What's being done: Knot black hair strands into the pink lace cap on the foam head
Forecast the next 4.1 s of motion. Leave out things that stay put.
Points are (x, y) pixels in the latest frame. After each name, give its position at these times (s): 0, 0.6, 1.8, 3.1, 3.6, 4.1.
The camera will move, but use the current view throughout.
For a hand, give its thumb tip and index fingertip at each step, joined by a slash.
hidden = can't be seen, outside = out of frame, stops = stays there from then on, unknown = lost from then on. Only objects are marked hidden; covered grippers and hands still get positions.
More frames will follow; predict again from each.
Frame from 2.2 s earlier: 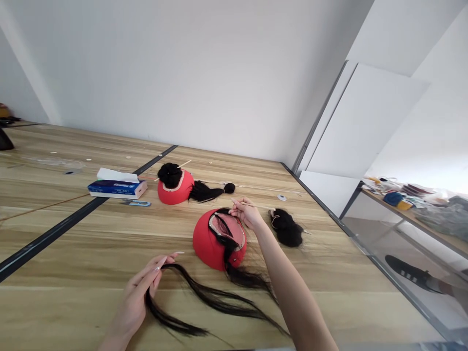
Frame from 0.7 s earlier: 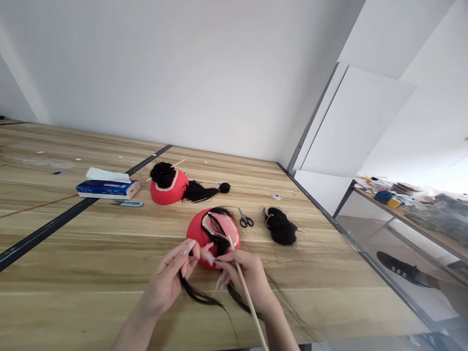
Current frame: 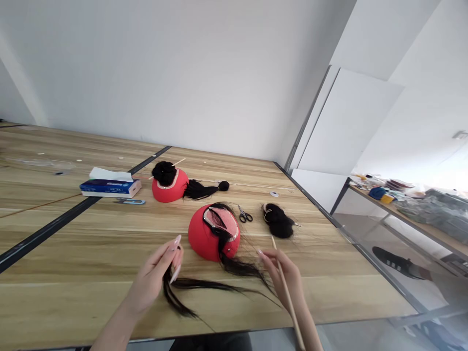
wooden-handled hook needle: (287, 292) (245, 225) (253, 236) (260, 227) (261, 226) (264, 227)
long loose bundle of black hair: (192, 284) (213, 269) (219, 264) (227, 267) stops
left hand: (176, 247)/(175, 262) (212, 215)/(209, 231) (215, 226)/(217, 236) (228, 238)/(226, 249) stops
right hand: (260, 257)/(259, 254) (234, 209)/(231, 213) (247, 218)/(236, 217) (237, 217)/(236, 225) (239, 217)/(239, 226) (241, 216)/(241, 225)

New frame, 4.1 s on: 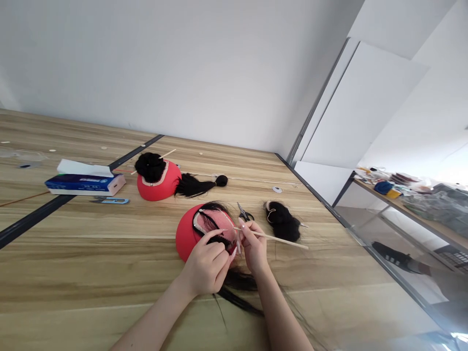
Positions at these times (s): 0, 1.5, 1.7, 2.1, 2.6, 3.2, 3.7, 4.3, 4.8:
wooden-handled hook needle: (272, 238) (264, 282) (265, 284) (284, 256) (287, 255) (298, 250) (301, 272) (262, 270) (258, 281)
left hand: (229, 254)/(226, 271) (232, 261)/(232, 273) (233, 262)/(232, 274) (233, 262)/(233, 273) (232, 260)/(230, 274) (230, 254)/(226, 268) (224, 250)/(220, 263) (223, 247)/(218, 265) (218, 244)/(213, 261)
right hand: (243, 224)/(243, 234) (253, 225)/(242, 234) (248, 228)/(239, 240) (251, 219)/(244, 232) (254, 219)/(248, 230) (272, 215)/(269, 224) (294, 220)/(279, 223) (242, 227)/(241, 238) (236, 233)/(224, 232)

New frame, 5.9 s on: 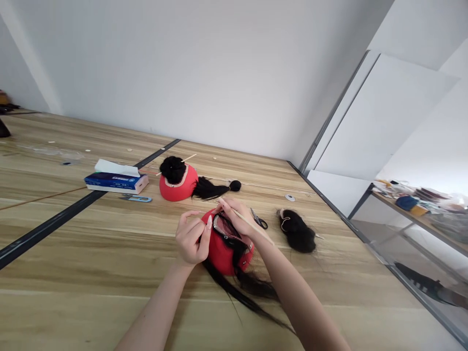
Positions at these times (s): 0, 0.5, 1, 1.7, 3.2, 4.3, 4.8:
wooden-handled hook needle: (266, 239) (269, 218) (317, 239) (307, 261) (304, 241) (323, 278) (293, 252)
long loose bundle of black hair: (225, 285) (226, 287) (244, 298) (254, 303) (259, 308) (251, 301) (255, 304)
left hand: (208, 226)/(207, 242) (211, 226)/(208, 242) (246, 262)/(240, 277) (258, 275)/(249, 286) (264, 284)/(254, 291) (253, 266)/(246, 278) (259, 275)/(250, 284)
right hand: (224, 203)/(216, 213) (249, 202)/(240, 211) (296, 208)/(277, 208) (276, 223)/(260, 231) (289, 221)/(279, 236) (301, 230)/(281, 225) (264, 231)/(253, 244)

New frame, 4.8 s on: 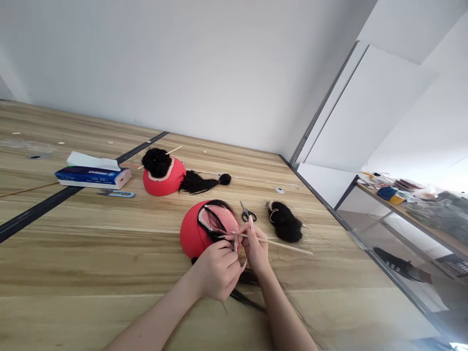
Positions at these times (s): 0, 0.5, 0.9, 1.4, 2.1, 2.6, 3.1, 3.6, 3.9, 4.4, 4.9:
wooden-handled hook needle: (276, 244) (276, 243) (274, 241) (272, 244) (271, 244) (268, 236) (264, 226) (262, 226) stops
long loose bundle of black hair: (238, 296) (239, 297) (239, 296) (238, 295) (238, 295) (238, 295) (225, 286) (224, 287) (226, 286) (228, 289) (243, 298)
left hand: (243, 267)/(235, 277) (241, 267)/(234, 276) (240, 267)/(233, 278) (240, 265)/(232, 278) (239, 265)/(232, 278) (240, 266)/(231, 278) (213, 235)/(215, 249) (227, 239)/(221, 247) (225, 238)/(224, 244) (224, 246)/(224, 254) (244, 275)/(235, 288)
right hand: (249, 224)/(238, 237) (240, 227)/(242, 235) (234, 229)/(235, 237) (234, 229)/(233, 237) (234, 229)/(233, 236) (240, 224)/(237, 236) (252, 220)/(240, 233) (254, 220)/(240, 232) (254, 220)/(241, 230) (256, 218)/(248, 227) (258, 217)/(251, 225)

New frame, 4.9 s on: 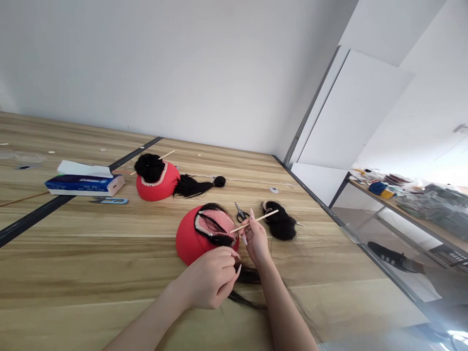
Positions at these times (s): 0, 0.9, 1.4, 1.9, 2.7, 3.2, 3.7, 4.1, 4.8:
long loose bundle of black hair: (235, 296) (238, 297) (239, 298) (239, 297) (239, 297) (240, 299) (198, 277) stops
left hand: (236, 273)/(228, 287) (241, 268)/(235, 280) (242, 270)/(236, 281) (242, 271)/(235, 281) (241, 272)/(235, 281) (243, 273)/(235, 284) (250, 288)/(240, 300) (250, 289)/(241, 302) (246, 280)/(239, 292)
right hand: (250, 217)/(244, 225) (250, 215)/(242, 224) (252, 215)/(245, 224) (241, 220)/(239, 220) (243, 217)/(239, 222) stops

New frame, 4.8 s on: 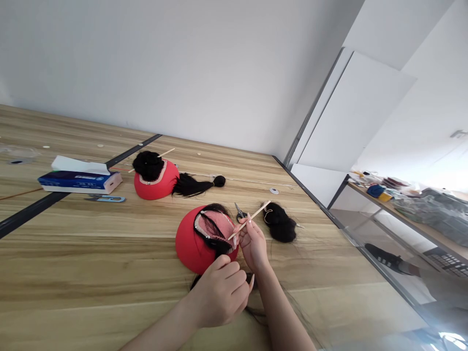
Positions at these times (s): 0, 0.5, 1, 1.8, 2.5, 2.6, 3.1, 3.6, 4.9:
wooden-handled hook needle: (249, 220) (249, 220) (250, 220) (251, 220) (254, 219) (255, 219) (253, 220) (255, 225) (258, 230)
left hand: (247, 284)/(240, 297) (249, 285)/(241, 299) (249, 286)/(240, 300) (251, 293)/(241, 309) (250, 296)/(240, 310) (250, 295)/(240, 309) (250, 295)/(241, 309) (250, 294)/(240, 307) (250, 291)/(240, 303)

